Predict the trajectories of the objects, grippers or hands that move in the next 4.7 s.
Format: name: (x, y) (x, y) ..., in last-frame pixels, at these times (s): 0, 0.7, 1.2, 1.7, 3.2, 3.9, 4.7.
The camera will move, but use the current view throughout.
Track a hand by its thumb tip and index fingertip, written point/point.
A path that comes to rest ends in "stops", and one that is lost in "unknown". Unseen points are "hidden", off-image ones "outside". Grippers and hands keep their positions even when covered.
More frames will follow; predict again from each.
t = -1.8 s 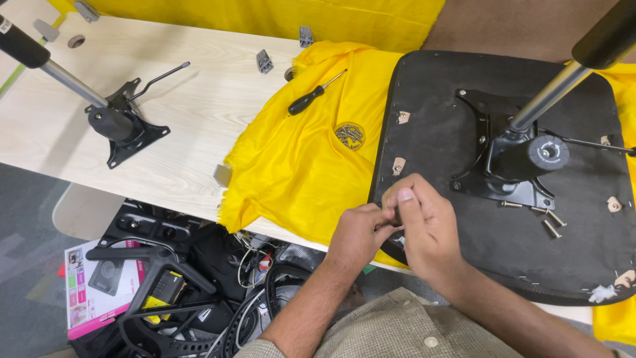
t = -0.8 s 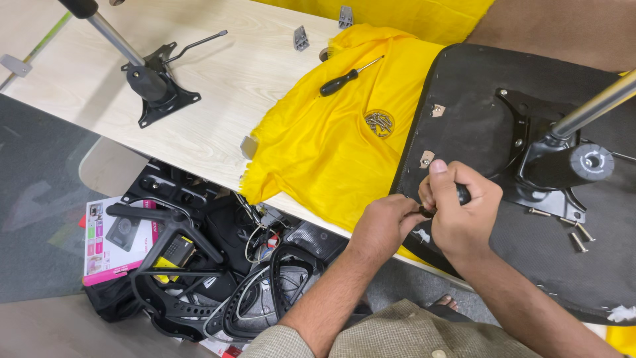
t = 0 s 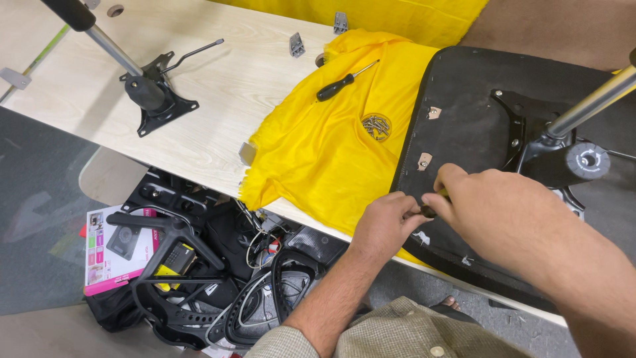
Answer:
left hand: (426, 220)/(413, 214) (422, 221)/(410, 215) (411, 221)/(409, 216) (417, 228)/(405, 221) (411, 230)/(404, 218) (406, 229)/(408, 215) (399, 234)/(396, 222)
right hand: (428, 201)/(454, 196) (412, 192)/(441, 184) (407, 221)/(421, 180) (421, 217)/(409, 188) (411, 193)/(413, 170) (373, 212)/(408, 223) (421, 223)/(397, 177)

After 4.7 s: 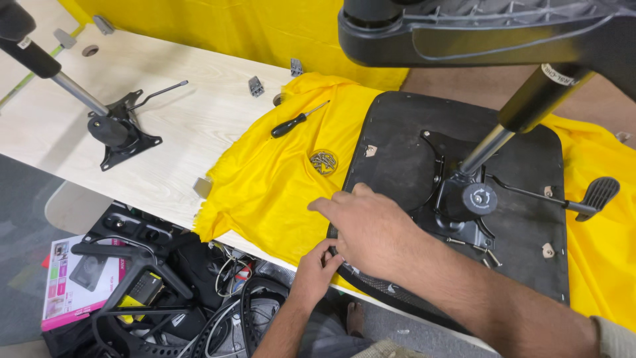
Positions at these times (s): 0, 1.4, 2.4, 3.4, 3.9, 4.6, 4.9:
right hand: (335, 248)/(319, 207) (341, 211)/(360, 207) (335, 257)/(330, 225) (340, 243)/(313, 204) (341, 247)/(312, 219) (336, 236)/(355, 217) (353, 251)/(318, 224)

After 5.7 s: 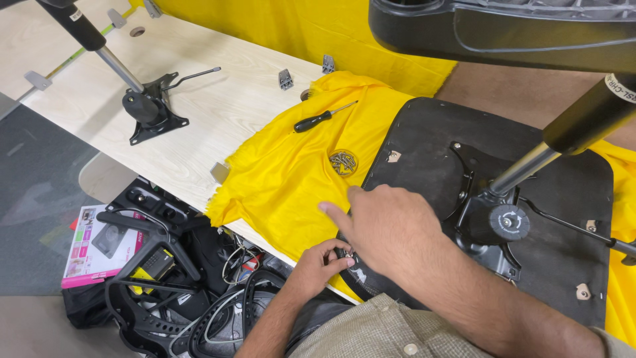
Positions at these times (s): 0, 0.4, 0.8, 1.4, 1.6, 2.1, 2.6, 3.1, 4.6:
right hand: (337, 218)/(368, 215) (349, 243)/(354, 198) (334, 243)/(315, 195) (342, 236)/(342, 202) (343, 217)/(370, 220) (341, 212)/(368, 212) (342, 226)/(371, 221) (345, 229)/(364, 217) (344, 224)/(360, 212)

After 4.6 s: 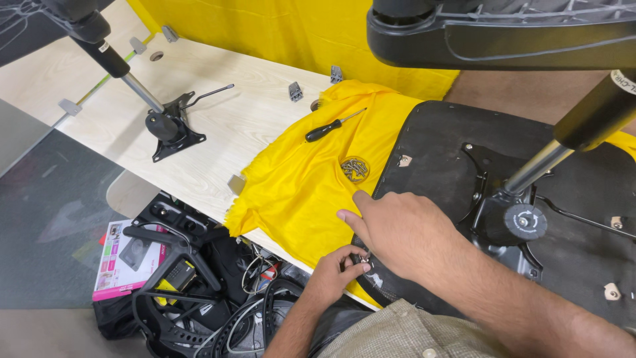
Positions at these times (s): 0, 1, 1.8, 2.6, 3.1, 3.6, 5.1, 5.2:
left hand: (366, 271)/(364, 259) (378, 268)/(379, 254) (374, 271)/(373, 269) (375, 265)/(372, 266) (374, 274)/(372, 274) (376, 275)/(374, 273) stops
right hand: (358, 228)/(374, 216) (341, 265)/(343, 234) (357, 248)/(344, 204) (350, 245)/(354, 211) (357, 238)/(377, 232) (356, 237)/(373, 235) (352, 251)/(368, 232) (363, 235)/(386, 232)

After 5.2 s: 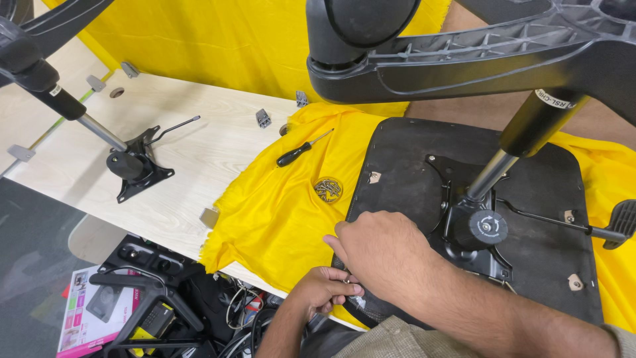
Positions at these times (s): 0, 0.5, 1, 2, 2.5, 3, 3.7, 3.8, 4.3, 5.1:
right hand: (338, 255)/(360, 248) (324, 246)/(347, 240) (331, 257)/(357, 253) (334, 261)/(332, 241) (339, 252)/(355, 241) (344, 258)/(326, 220) (331, 273)/(343, 236) (323, 275)/(324, 239) (333, 277)/(310, 238) (334, 265)/(302, 220)

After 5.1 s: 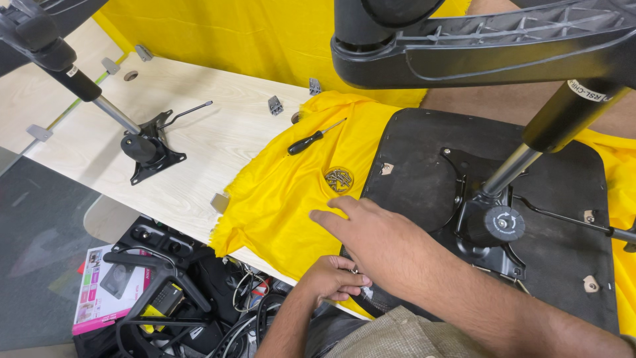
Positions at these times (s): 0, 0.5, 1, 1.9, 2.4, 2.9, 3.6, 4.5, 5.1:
left hand: (367, 278)/(364, 276) (367, 279)/(365, 276) (365, 280)/(362, 277) (368, 277)/(365, 275) (366, 279)/(364, 275) (370, 280)/(367, 277) (365, 277)/(363, 278) (373, 283)/(370, 279) (344, 262)/(362, 267)
right hand: (346, 256)/(314, 210) (334, 243)/(366, 237) (347, 248)/(365, 238) (346, 249)/(345, 222) (345, 248)/(359, 239) (350, 251)/(369, 243) (343, 263)/(324, 210) (338, 260)/(363, 250) (359, 266)/(349, 231)

